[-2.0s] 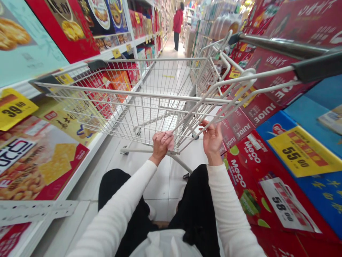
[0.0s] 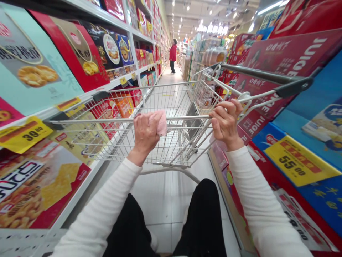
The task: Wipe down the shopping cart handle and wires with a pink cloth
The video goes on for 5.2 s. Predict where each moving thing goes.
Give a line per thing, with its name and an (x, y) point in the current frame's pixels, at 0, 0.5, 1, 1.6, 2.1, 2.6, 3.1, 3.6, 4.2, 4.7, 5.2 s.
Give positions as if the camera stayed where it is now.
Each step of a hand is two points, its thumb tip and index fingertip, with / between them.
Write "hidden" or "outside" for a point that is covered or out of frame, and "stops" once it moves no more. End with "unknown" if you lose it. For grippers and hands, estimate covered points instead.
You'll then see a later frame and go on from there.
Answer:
pink cloth: (155, 123) (190, 123) (128, 129) (175, 141) (176, 141) (179, 131) (172, 136) (172, 145) (176, 148) (171, 152) (168, 160)
left hand: (155, 126)/(162, 113) (188, 125)/(196, 114) (134, 131)/(136, 120) (176, 146)/(184, 138) (178, 145)/(185, 137) (181, 135)/(189, 127) (174, 141)/(180, 132) (173, 147)/(180, 139) (177, 151)/(184, 142) (172, 156)/(177, 148) (169, 161)/(175, 154)
right hand: (212, 112)/(207, 122) (218, 116)/(212, 122) (223, 116)/(217, 120) (217, 117)/(212, 119) (202, 139)/(212, 129) (198, 139)/(200, 136) (194, 130)/(191, 131) (194, 131)/(190, 132) (195, 132)/(191, 132) (195, 133)/(192, 133) (192, 134)/(192, 134)

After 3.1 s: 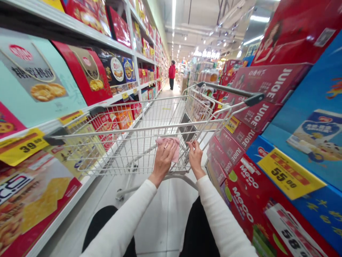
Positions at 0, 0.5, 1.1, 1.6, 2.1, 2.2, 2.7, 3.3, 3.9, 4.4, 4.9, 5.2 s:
pink cloth: (169, 148) (169, 156) (173, 159) (168, 164) (165, 172) (165, 173) (160, 173) (167, 134) (144, 139) (158, 142) (160, 144) (158, 151)
wire shopping cart: (157, 133) (154, 134) (158, 134) (158, 134) (159, 135) (158, 134) (157, 136) (152, 136) (149, 136) (150, 135) stops
left hand: (171, 153)/(178, 144) (171, 159)/(177, 150) (175, 163)/(181, 154) (169, 169)/(175, 160) (167, 174)/(172, 167) (165, 177)/(171, 169) (161, 176)/(167, 168) (167, 141)/(172, 129) (149, 147)/(151, 135) (161, 151)/(166, 141) (163, 150)/(168, 141) (160, 157)/(165, 147)
right hand: (191, 142)/(188, 143) (191, 143)/(187, 144) (192, 144)/(189, 144) (192, 145)/(189, 145) (189, 146)/(189, 146) (189, 146)/(189, 147) (189, 147)/(190, 148) (191, 148)/(193, 147) (176, 145)/(170, 136) (178, 143)/(172, 136) stops

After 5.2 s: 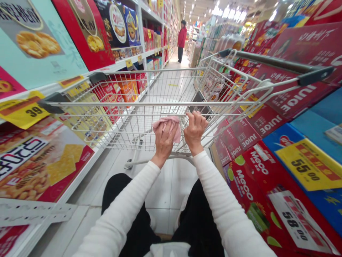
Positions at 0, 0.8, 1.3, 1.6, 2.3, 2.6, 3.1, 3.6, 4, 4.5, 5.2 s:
pink cloth: (168, 128) (168, 132) (167, 135) (161, 143) (162, 146) (161, 155) (160, 158) (156, 143) (151, 156) (133, 133) (129, 129)
wire shopping cart: (164, 111) (164, 114) (164, 115) (164, 116) (163, 117) (163, 117) (163, 118) (161, 116) (160, 117) stops
left hand: (170, 135)/(177, 124) (170, 139)/(176, 129) (169, 141)/(174, 132) (164, 148)/(169, 139) (163, 152)/(168, 144) (161, 159)/(166, 152) (161, 161)/(167, 153) (157, 150)/(161, 141) (152, 159)/(157, 151) (143, 141)/(138, 129) (134, 136)/(131, 122)
right hand: (191, 120)/(185, 114) (192, 123)/(186, 115) (193, 125)/(186, 116) (193, 126)/(186, 117) (195, 128)/(187, 118) (194, 128)/(187, 119) (194, 129)/(187, 118) (176, 147)/(172, 140) (177, 148)/(172, 140) (177, 149)/(172, 140) (179, 146)/(173, 136)

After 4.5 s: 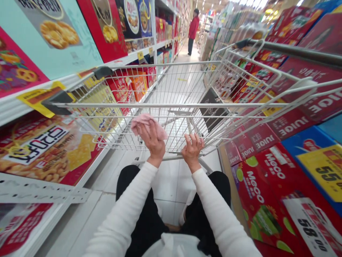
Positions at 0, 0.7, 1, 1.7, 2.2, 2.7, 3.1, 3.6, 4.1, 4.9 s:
pink cloth: (148, 127) (145, 123) (171, 119) (169, 121) (161, 121) (160, 133) (160, 126) (157, 125) (160, 130) (165, 137)
left hand: (157, 135)/(153, 123) (150, 130)/(148, 116) (173, 127)/(177, 114) (173, 128)/(181, 118) (166, 128)/(171, 114) (162, 138)/(157, 124) (159, 128)/(155, 117) (161, 123)/(153, 117) unknown
right hand: (189, 146)/(184, 136) (192, 143)/(187, 132) (191, 127)/(188, 115) (195, 130)/(188, 116) (193, 131)/(188, 116) (194, 132)/(188, 117) stops

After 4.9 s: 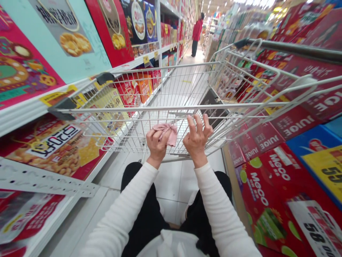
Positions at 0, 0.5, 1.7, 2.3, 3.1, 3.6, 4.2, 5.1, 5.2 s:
pink cloth: (166, 134) (167, 133) (163, 143) (163, 152) (175, 145) (179, 147) (164, 146) (96, 107) (107, 106)
wire shopping cart: (174, 115) (172, 116) (172, 113) (172, 113) (171, 114) (172, 114) (171, 114) (166, 113) (167, 114)
left hand: (166, 135)/(171, 129) (168, 135)/(172, 131) (164, 144)/(167, 140) (165, 152)/(168, 148) (174, 145)/(178, 143) (178, 146)/(182, 141) (164, 146)/(167, 142) (108, 109)/(99, 101) (114, 109)/(109, 100)
right hand: (193, 131)/(187, 117) (193, 131)/(187, 118) (184, 144)/(178, 135) (184, 144)/(178, 135) (188, 149)/(184, 137) (188, 148)/(185, 137) (187, 146)/(184, 137) (178, 121)/(173, 100) (177, 122)/(174, 102)

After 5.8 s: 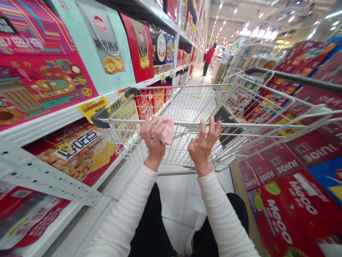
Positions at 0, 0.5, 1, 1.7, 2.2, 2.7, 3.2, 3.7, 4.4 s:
pink cloth: (162, 130) (171, 130) (172, 134) (177, 137) (182, 135) (173, 135) (168, 140) (157, 139) (166, 152)
left hand: (161, 130)/(161, 125) (169, 132)/(174, 125) (171, 137)/(176, 132) (177, 137)/(180, 133) (180, 140)/(185, 135) (173, 137)/(175, 132) (169, 141)/(171, 135) (159, 141)/(159, 135) (168, 152)/(169, 149)
right hand: (198, 140)/(201, 120) (196, 143)/(195, 128) (196, 142)/(194, 127) (197, 142)/(194, 128) stops

